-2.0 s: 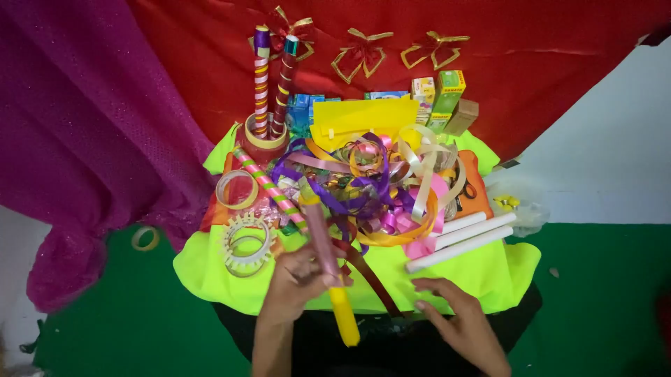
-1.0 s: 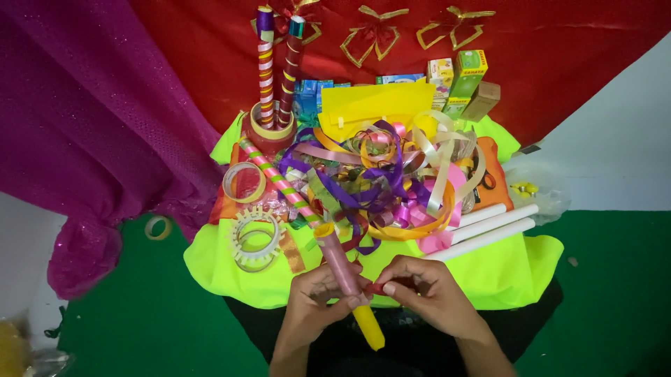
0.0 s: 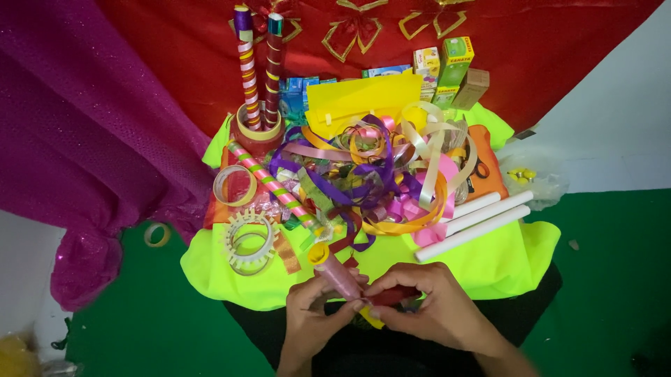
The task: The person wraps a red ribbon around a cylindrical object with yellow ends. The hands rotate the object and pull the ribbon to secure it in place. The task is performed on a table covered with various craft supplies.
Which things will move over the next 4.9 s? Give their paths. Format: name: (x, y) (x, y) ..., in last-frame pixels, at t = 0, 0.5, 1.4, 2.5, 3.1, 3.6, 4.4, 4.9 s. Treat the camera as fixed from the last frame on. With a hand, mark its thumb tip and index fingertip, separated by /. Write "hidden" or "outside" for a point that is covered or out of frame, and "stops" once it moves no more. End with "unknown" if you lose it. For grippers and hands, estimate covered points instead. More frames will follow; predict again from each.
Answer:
yellow tube wrapped in pink ribbon: (346, 287) (345, 291) (347, 310) (349, 308) (351, 308) stops
short dark red ribbon: (388, 296) (393, 302) (398, 322) (396, 310) (386, 308) (385, 307) (392, 303) (394, 303)
left hand: (365, 304)/(360, 282) (366, 306)/(359, 293) (372, 322)/(359, 301) (375, 322)/(359, 299) (376, 323)/(359, 296) (376, 323)/(357, 292) stops
right hand: (370, 313)/(365, 298) (370, 312)/(368, 302) (375, 322)/(371, 322) (381, 314)/(374, 310) (383, 314)/(373, 309) (383, 313)/(374, 311) (377, 316)/(373, 300) (379, 311)/(374, 299)

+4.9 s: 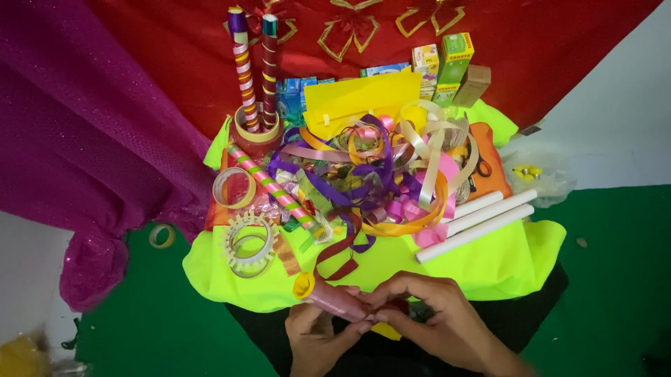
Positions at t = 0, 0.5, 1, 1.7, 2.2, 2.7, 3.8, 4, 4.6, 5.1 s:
short dark red ribbon: (390, 306) (390, 304) (375, 305) (388, 314) (388, 310) (390, 309) (371, 313) (372, 311) (371, 303) (356, 302)
left hand: (372, 321)/(357, 291) (373, 321)/(360, 294) (367, 313)/(360, 287) (372, 326)/(367, 300) (373, 323)/(371, 296) (374, 321)/(370, 296) (370, 320)/(362, 306) (369, 318)/(361, 300) (367, 317)/(361, 300) (354, 316)/(348, 302)
right hand: (376, 315)/(370, 302) (375, 312)/(366, 299) (373, 309)/(373, 295) (375, 326)/(376, 314) (369, 323)/(378, 313) (371, 321)/(379, 315) (366, 340)/(372, 313) (366, 324)/(374, 312) (370, 316)/(372, 311) (354, 315)/(356, 311)

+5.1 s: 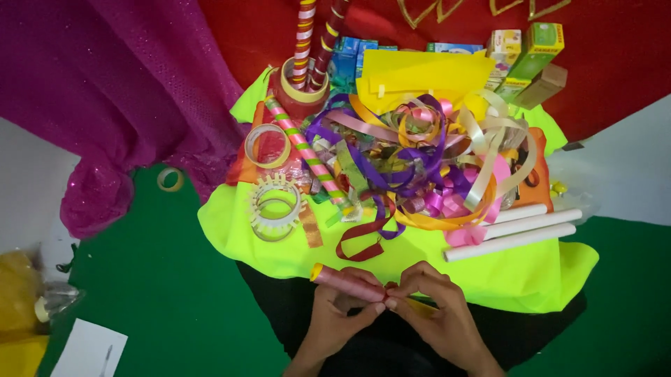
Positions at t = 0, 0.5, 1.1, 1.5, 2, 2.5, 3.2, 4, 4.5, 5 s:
yellow tube wrapped in pink ribbon: (377, 294) (350, 302) (350, 303) (353, 307) (351, 309) (348, 305) (351, 305) (326, 291) (332, 296) (333, 294)
short dark red ribbon: (389, 290) (361, 301) (361, 302) (364, 306) (360, 309) (358, 305) (360, 305) (338, 284) (346, 284) (349, 283)
tape roll fringed with cut tape pieces: (276, 204) (276, 204) (258, 204) (244, 206) (265, 218) stops
left hand: (385, 304)/(380, 289) (354, 306)/(347, 293) (356, 310)/(350, 296) (359, 315)/(353, 301) (356, 316)/(351, 301) (354, 312)/(348, 296) (356, 311)/(350, 291) (341, 297)/(330, 283) (349, 299)/(337, 286) (351, 299)/(339, 287)
right hand: (386, 304)/(389, 299) (303, 214)/(292, 204) (286, 203)/(283, 206) (281, 206)/(274, 218) (290, 229)/(279, 220) (290, 193)/(299, 201) (289, 199)/(289, 199) (336, 306)/(334, 296) (344, 296)/(346, 295) (347, 294)/(352, 294)

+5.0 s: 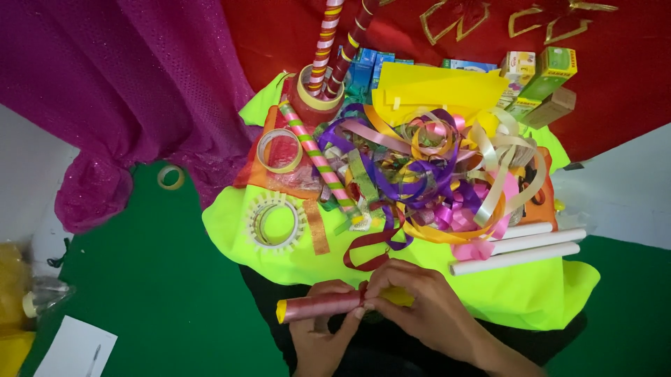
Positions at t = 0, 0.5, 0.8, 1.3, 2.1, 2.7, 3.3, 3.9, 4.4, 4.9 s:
yellow tube wrapped in pink ribbon: (347, 303) (347, 299) (348, 297) (352, 301) (355, 303) (360, 309) (357, 318) (362, 314) (363, 322) (395, 334)
short dark red ribbon: (363, 292) (364, 292) (366, 290) (370, 295) (376, 295) (385, 298) (384, 296) (390, 301) (391, 301) (413, 334)
small piece of tape: hidden hidden hidden (373, 302) (379, 306) (384, 309) (385, 306) (390, 313) (397, 326) (404, 338)
left hand: (363, 308)/(351, 295) (361, 305)/(348, 285) (369, 305)/(350, 284) (371, 310)/(352, 288) (374, 313)/(355, 291) (379, 315)/(358, 296) (381, 319)/(362, 307) (385, 318)/(365, 302) (388, 323)/(373, 308) (404, 341)/(394, 317)
right hand: (363, 303)/(368, 304) (366, 303)/(370, 299) (366, 300)/(371, 298) (373, 298)/(377, 297) (376, 295)/(389, 291) (389, 309)/(403, 301) (388, 293)/(396, 302) (395, 307)/(398, 301) (396, 295)/(402, 301) (417, 309)/(402, 317)

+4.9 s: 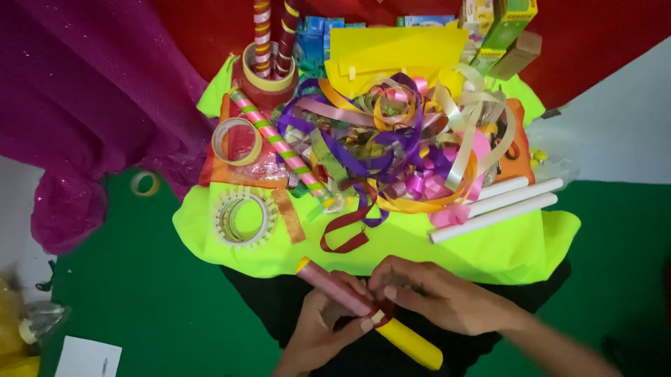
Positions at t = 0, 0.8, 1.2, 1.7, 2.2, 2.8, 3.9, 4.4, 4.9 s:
yellow tube wrapped in pink ribbon: (369, 313) (374, 306) (376, 307) (378, 308) (377, 307) (381, 313) (380, 322) (388, 315) (391, 320)
short dark red ribbon: (385, 312) (394, 307) (397, 306) (395, 309) (393, 306) (392, 316) (391, 324) (396, 316) (400, 324)
small piece of tape: (377, 316) (385, 315) (387, 315) (389, 315) (387, 313) hidden (390, 330) (393, 329) (396, 329)
left hand: (378, 320)/(367, 297) (387, 318)/(380, 299) (388, 317)/(379, 297) (390, 318)/(380, 292) (387, 316)/(378, 296) (390, 322)/(378, 299) (389, 333)/(372, 307) (397, 320)/(383, 299) (397, 330)/(384, 302)
right hand: (384, 287)/(372, 296) (387, 312)/(398, 319) (386, 316)/(402, 319) (396, 312)/(400, 315) (392, 311)/(398, 314) (393, 315)/(405, 315) (390, 308)/(389, 305) (394, 324)/(386, 295) (398, 323)/(385, 300)

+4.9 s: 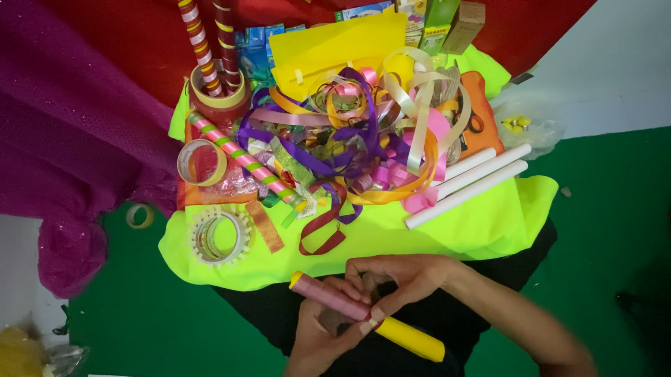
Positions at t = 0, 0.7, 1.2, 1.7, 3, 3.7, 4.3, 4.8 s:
yellow tube wrapped in pink ribbon: (368, 315) (371, 318) (366, 311) (368, 311) (366, 309) (363, 310) (362, 306) (354, 292)
short dark red ribbon: (376, 317) (378, 319) (375, 313) (374, 312) (372, 310) (373, 308) (369, 303) (360, 291)
small piece of tape: (373, 323) (375, 325) (374, 315) hidden (371, 315) (368, 312) (365, 307) (358, 292)
left hand: (375, 324)/(360, 298) (378, 326)/(363, 301) (375, 319)/(360, 297) (373, 316)/(357, 294) (373, 317)/(356, 293) (366, 314)/(349, 294) (367, 309)/(346, 291) (358, 297)/(337, 279)
right hand: (372, 317)/(360, 296) (376, 321)/(364, 298) (373, 307)/(361, 292) (369, 315)/(366, 294) (370, 313)/(363, 296) (384, 301)/(364, 285) (377, 307)/(372, 291) (358, 303)/(361, 298)

